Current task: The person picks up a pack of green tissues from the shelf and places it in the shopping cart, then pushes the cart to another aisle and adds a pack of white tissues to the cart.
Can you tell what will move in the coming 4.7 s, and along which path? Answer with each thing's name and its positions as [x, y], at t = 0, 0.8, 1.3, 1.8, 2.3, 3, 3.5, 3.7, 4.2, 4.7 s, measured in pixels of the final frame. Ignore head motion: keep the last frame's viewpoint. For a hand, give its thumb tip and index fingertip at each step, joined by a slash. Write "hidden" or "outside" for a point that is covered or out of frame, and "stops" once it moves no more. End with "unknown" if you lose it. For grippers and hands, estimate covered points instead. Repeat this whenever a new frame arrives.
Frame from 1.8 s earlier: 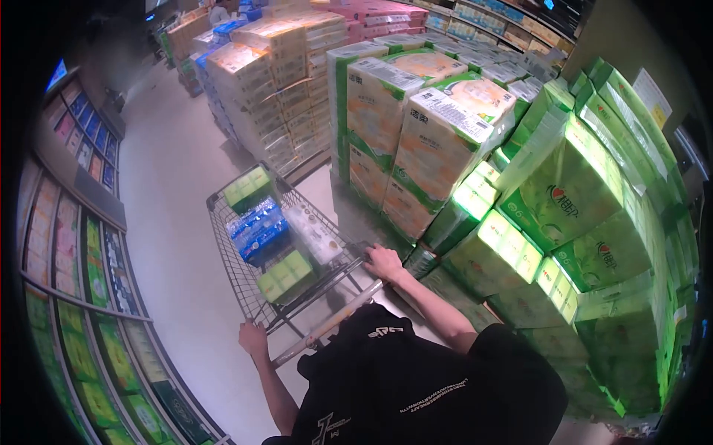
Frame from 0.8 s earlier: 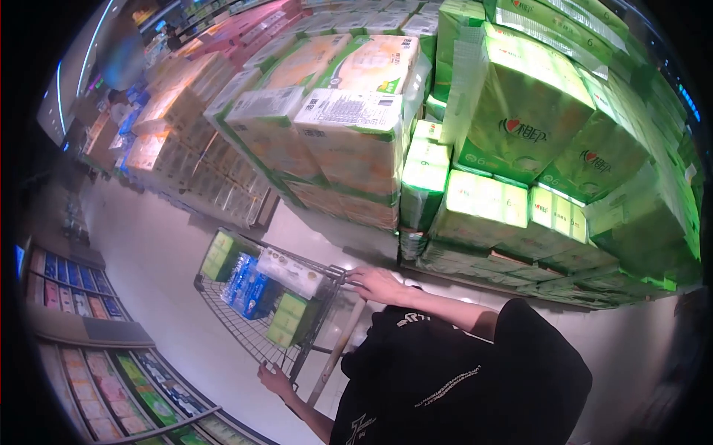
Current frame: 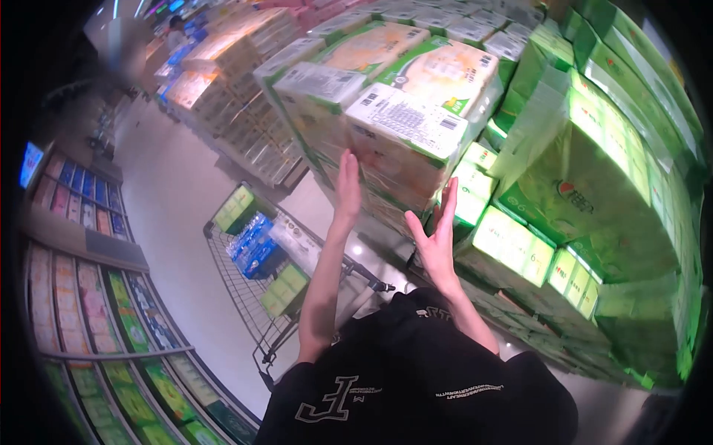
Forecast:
wire shopping cart: [284, 273] [284, 273] [284, 273] [284, 273] [284, 273] [284, 273] [223, 257] [217, 258] [210, 248] [203, 225]
green and peach tissue pack with white label: [403, 150] [388, 196] [268, 273] [230, 274] [251, 282] [215, 257] stops
left hand: [347, 158]/[343, 148] [322, 235]/[324, 198] [252, 300]/[241, 291] [233, 287]/[230, 288] [258, 292]/[257, 297] [249, 312]/[244, 305] [240, 325]/[232, 315] [236, 322]/[230, 313] [228, 315]/[222, 308] [218, 303]/[215, 298]
right hand: [408, 214]/[455, 180] [423, 296]/[449, 237] [321, 289]/[322, 267] [261, 277]/[262, 258] [275, 278]/[282, 267] [273, 271]/[270, 264] [317, 249]/[329, 246] [310, 247]/[323, 243] [298, 242]/[306, 229] [289, 223]/[289, 218]

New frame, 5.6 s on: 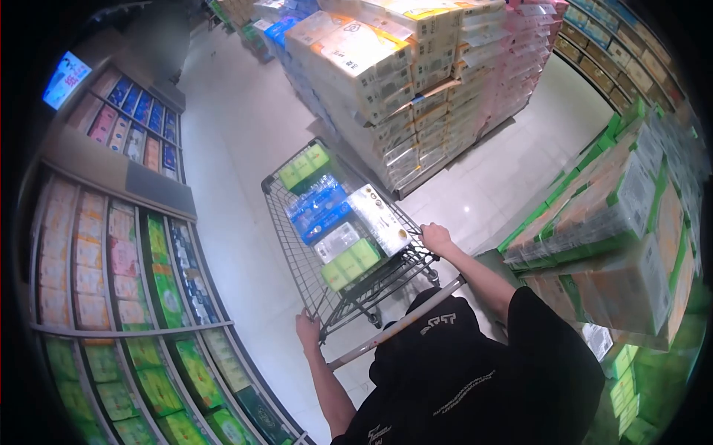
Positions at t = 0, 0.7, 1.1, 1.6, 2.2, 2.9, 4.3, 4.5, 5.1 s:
wire shopping cart: [343, 239] [328, 223] [314, 204] [293, 186] [280, 170] [271, 149] [275, 129] stops
left hand: [318, 318]/[306, 308] [299, 291]/[288, 277] [282, 267]/[272, 252] [260, 240]/[253, 231] [245, 212]/[243, 210] [241, 193]/[238, 196] [248, 166]/[246, 171] stops
right hand: [419, 239]/[424, 235] [399, 203]/[401, 196] [380, 182]/[382, 182] [346, 165]/[356, 164] [327, 146]/[334, 143] [316, 123]/[318, 122] [316, 104]/[318, 105] stops

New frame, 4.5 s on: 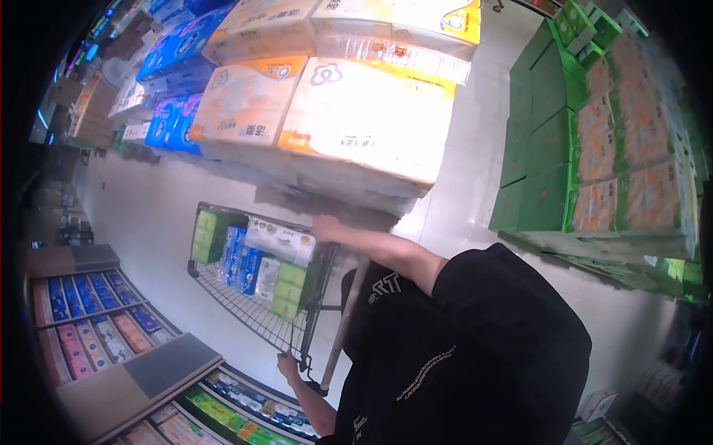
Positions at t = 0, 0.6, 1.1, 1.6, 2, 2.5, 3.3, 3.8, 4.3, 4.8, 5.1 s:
wire shopping cart: [265, 280] [265, 278] [261, 278] [259, 278] [255, 278] [255, 272] [252, 271] [254, 270] [252, 272] stops
left hand: [288, 350]/[287, 355] [290, 346]/[287, 350] [291, 352]/[283, 355] [285, 351]/[281, 356] [279, 348]/[279, 355] [277, 349]/[277, 353] stops
right hand: [317, 231]/[317, 223] [318, 225]/[316, 222] [315, 227]/[312, 222] [313, 229]/[311, 220] [309, 224]/[307, 220] [305, 225]/[306, 219] [307, 219]/[306, 217] [308, 219]/[307, 216] [309, 221]/[307, 219] [302, 223]/[306, 219] [303, 223]/[303, 213]

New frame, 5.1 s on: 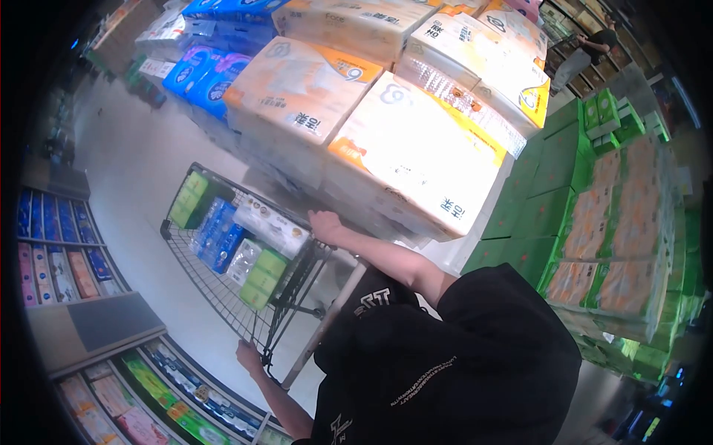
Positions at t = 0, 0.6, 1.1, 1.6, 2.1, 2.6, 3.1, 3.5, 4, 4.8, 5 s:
white and orange tissue pack: [419, 152] [419, 152] [419, 152] [419, 152] [419, 152] [419, 152] [419, 152] [419, 152] [419, 152] [421, 167] [424, 185]
left hand: [252, 340]/[249, 346] [251, 342]/[248, 346] [250, 339]/[249, 346] [253, 348]/[250, 351] [257, 346]/[253, 350] [256, 343]/[253, 348] [245, 337]/[234, 338] [288, 213]/[285, 200] [336, 173]/[326, 163] [348, 167]/[341, 168] [351, 165]/[347, 171]
right hand: [313, 228]/[315, 218] [318, 227]/[315, 219] [311, 229]/[315, 217] [312, 235]/[316, 230] [321, 235]/[324, 234] [323, 234]/[323, 234] [324, 246]/[328, 238] [415, 257]/[413, 253] [453, 241]/[463, 236] [466, 243]/[469, 250] [496, 249]/[495, 242]

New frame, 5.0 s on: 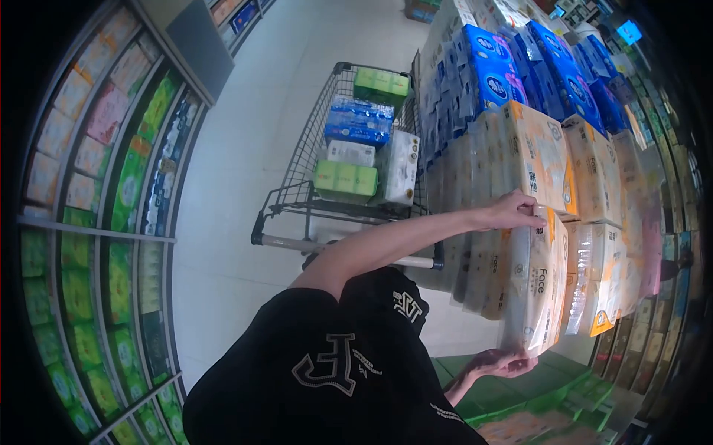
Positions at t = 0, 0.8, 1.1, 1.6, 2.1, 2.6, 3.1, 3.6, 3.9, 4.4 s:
wire shopping cart: [351, 156] [351, 156] [351, 156] [351, 156] [351, 156] [364, 157] [365, 149] [366, 135] [366, 129] [367, 120]
white and orange tissue pack: [537, 280] [424, 184] [346, 173] [343, 196] stops
left hand: [543, 225]/[529, 221] [365, 136]/[359, 118] [298, 157]/[292, 148] [305, 184]/[299, 178] [288, 191]/[281, 189] [291, 192]/[286, 185] [294, 179]/[288, 174] [297, 154]/[288, 156] [296, 144]/[289, 149] [297, 141]/[292, 137]
right hand: [527, 354]/[527, 351] [513, 232]/[505, 238] [402, 180]/[409, 186] [387, 201]/[393, 201] [430, 215]/[444, 210] [427, 213]/[434, 208] [428, 203]/[436, 200] [426, 186]/[431, 185] [427, 180]/[431, 178] [428, 168]/[431, 164]

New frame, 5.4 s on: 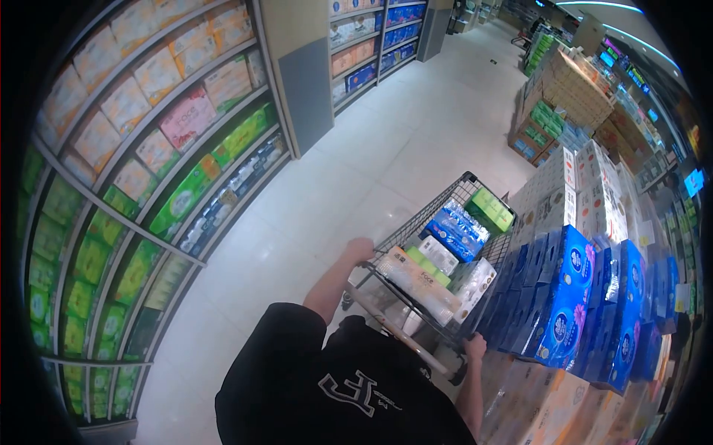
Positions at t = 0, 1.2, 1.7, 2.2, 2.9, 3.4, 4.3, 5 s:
wire shopping cart: [442, 258] [460, 229] [464, 204] [468, 182] [478, 164] [479, 145] [491, 132] [504, 123]
left hand: [372, 255]/[370, 250] [403, 225]/[404, 222] [410, 203]/[411, 200] [409, 179]/[407, 174] [416, 154]/[417, 151] [421, 129]/[422, 128] [447, 108]/[447, 108] [465, 97]/[466, 97]
right hand: [466, 339]/[473, 334] [489, 299]/[494, 297] [498, 270]/[503, 269] [501, 241]/[506, 242] [511, 212]/[511, 213] [512, 187]/[511, 189] [515, 164]/[517, 164] [523, 151]/[524, 153]

